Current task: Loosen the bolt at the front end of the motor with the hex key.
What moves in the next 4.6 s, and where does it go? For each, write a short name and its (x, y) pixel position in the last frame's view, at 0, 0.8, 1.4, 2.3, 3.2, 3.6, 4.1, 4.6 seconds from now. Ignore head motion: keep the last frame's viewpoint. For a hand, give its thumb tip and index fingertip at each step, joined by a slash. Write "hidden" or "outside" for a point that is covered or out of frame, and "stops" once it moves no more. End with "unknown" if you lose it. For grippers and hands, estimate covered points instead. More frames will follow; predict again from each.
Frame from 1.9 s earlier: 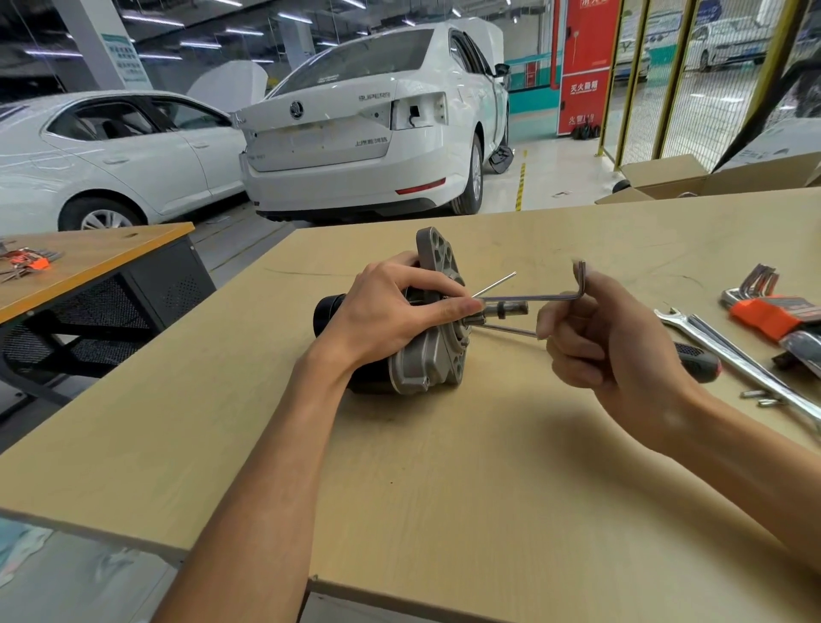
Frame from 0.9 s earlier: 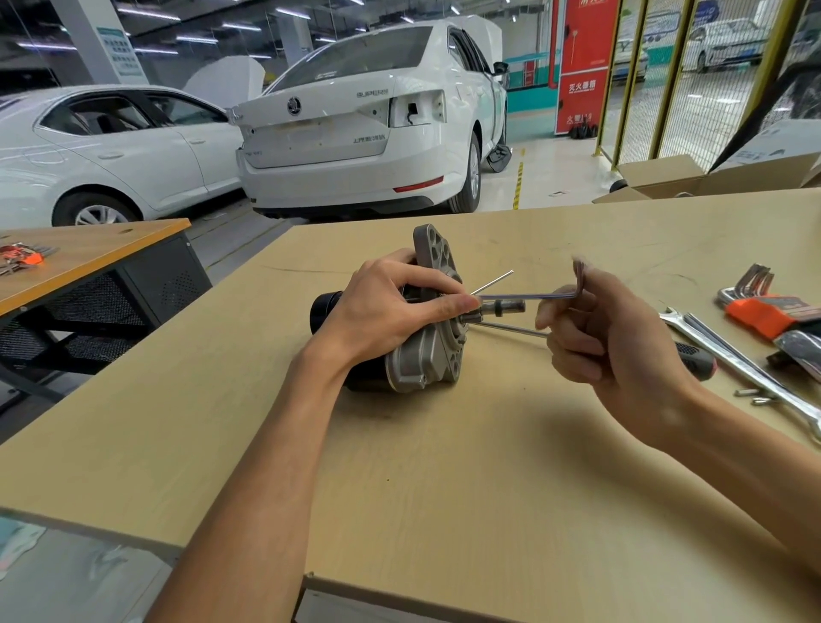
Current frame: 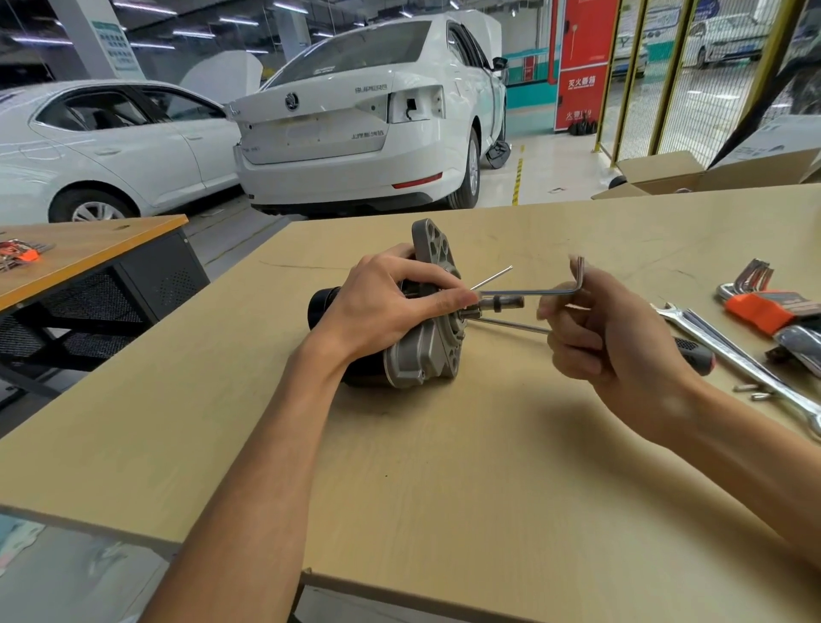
right hand: (564, 262)/(537, 314) (565, 268)/(532, 303) (561, 301)/(521, 303) (559, 292)/(533, 315) (568, 255)/(531, 323) (559, 306)/(520, 316) (567, 257)/(540, 316) (557, 301)/(520, 309)

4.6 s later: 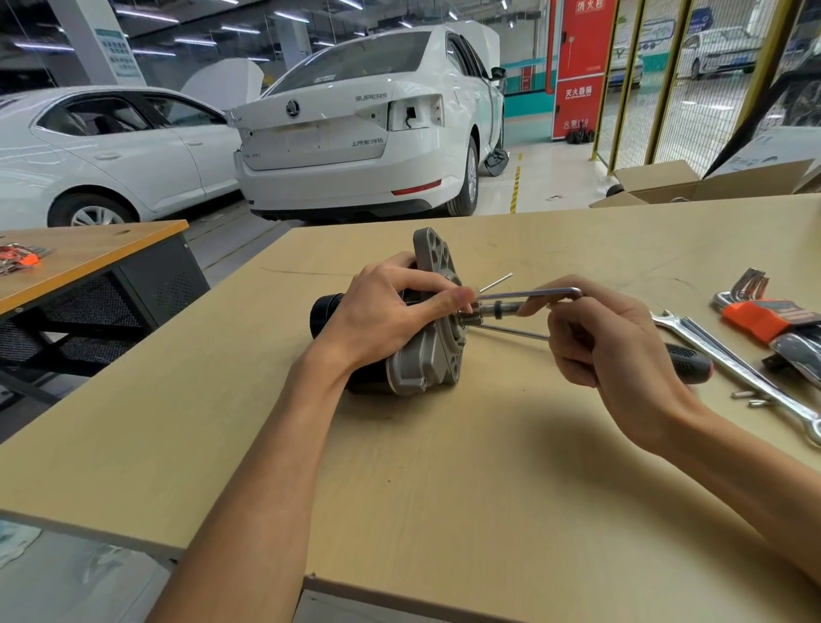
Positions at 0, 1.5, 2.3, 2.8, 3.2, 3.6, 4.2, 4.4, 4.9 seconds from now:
right hand: (557, 309)/(521, 317) (554, 305)/(521, 315) (562, 307)/(524, 314) (563, 280)/(529, 313) (564, 298)/(535, 324) (552, 301)/(518, 301) (551, 285)/(528, 312) (563, 270)/(538, 317) (569, 305)/(532, 314)

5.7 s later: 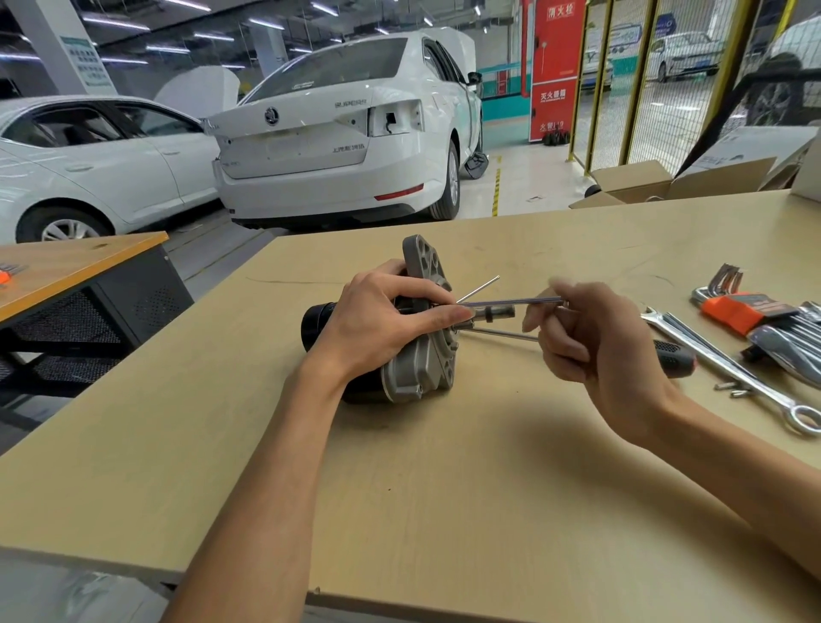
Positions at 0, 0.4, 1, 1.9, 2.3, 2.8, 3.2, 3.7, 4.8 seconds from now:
right hand: (556, 284)/(530, 334) (552, 309)/(517, 317) (554, 275)/(526, 324) (553, 290)/(527, 320) (551, 290)/(521, 292) (551, 303)/(519, 329) (538, 317)/(509, 308) (550, 294)/(536, 297) (557, 280)/(530, 301)

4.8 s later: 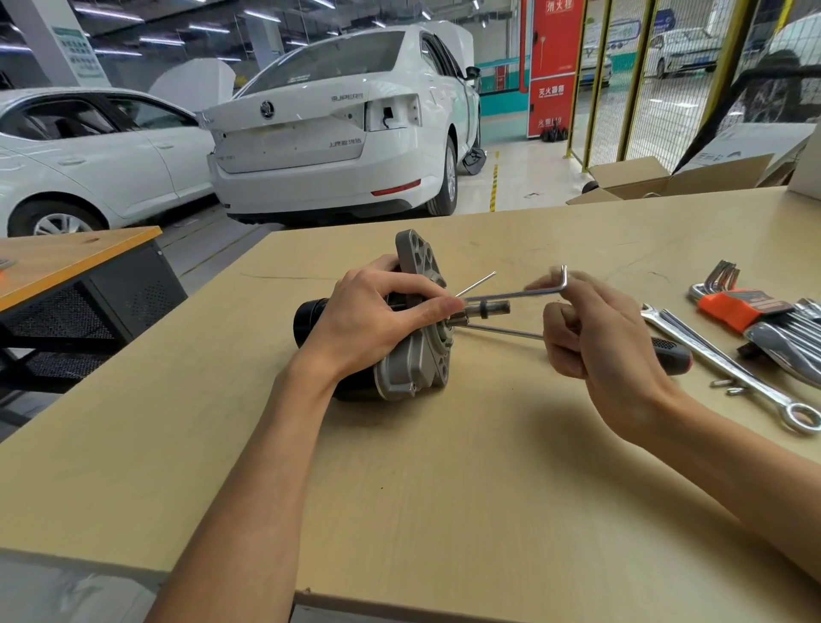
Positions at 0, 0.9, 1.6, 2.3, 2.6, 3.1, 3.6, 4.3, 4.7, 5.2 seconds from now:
right hand: (552, 276)/(525, 297) (547, 265)/(529, 329) (555, 295)/(516, 322) (554, 268)/(529, 319) (557, 292)/(525, 321) (553, 271)/(539, 318) (544, 303)/(513, 311) (550, 303)/(518, 317) (557, 267)/(533, 320) (543, 301)/(524, 308)

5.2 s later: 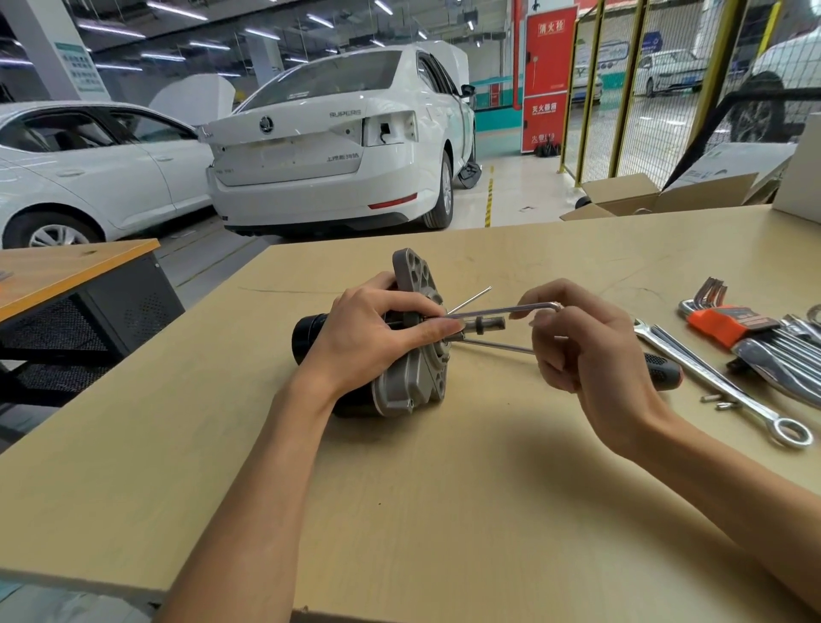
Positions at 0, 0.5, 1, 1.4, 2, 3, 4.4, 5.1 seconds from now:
right hand: (537, 318)/(519, 326) (548, 276)/(531, 339) (543, 321)/(537, 339) (546, 301)/(521, 316) (537, 311)/(508, 311) (544, 284)/(527, 337) (532, 309)/(513, 320) (536, 312)/(507, 314)

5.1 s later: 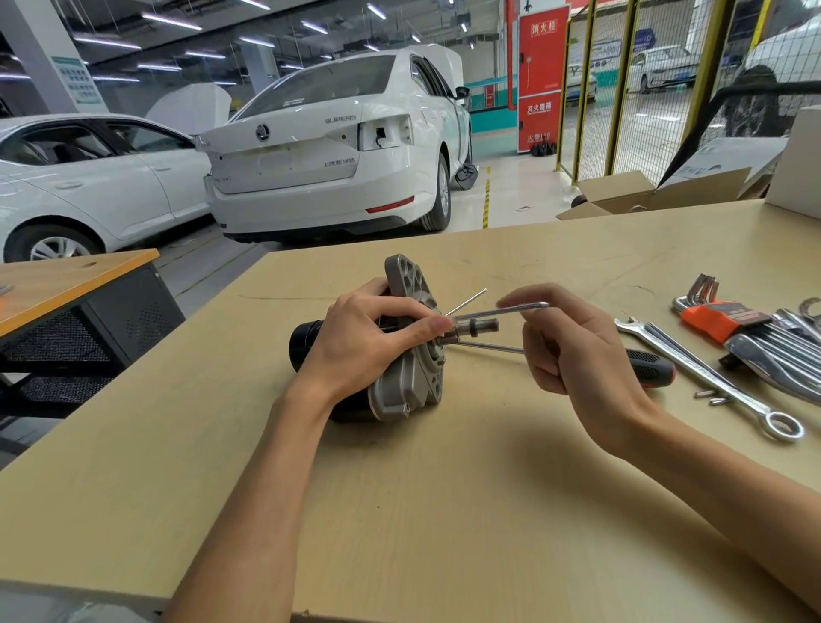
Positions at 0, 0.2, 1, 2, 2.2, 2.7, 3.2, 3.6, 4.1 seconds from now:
right hand: (529, 314)/(500, 317) (538, 284)/(512, 339) (538, 289)/(512, 321) (525, 300)/(498, 341) (518, 322)/(490, 334) (531, 279)/(503, 337) (529, 309)/(501, 311) (534, 290)/(509, 335) (531, 310)/(504, 309)

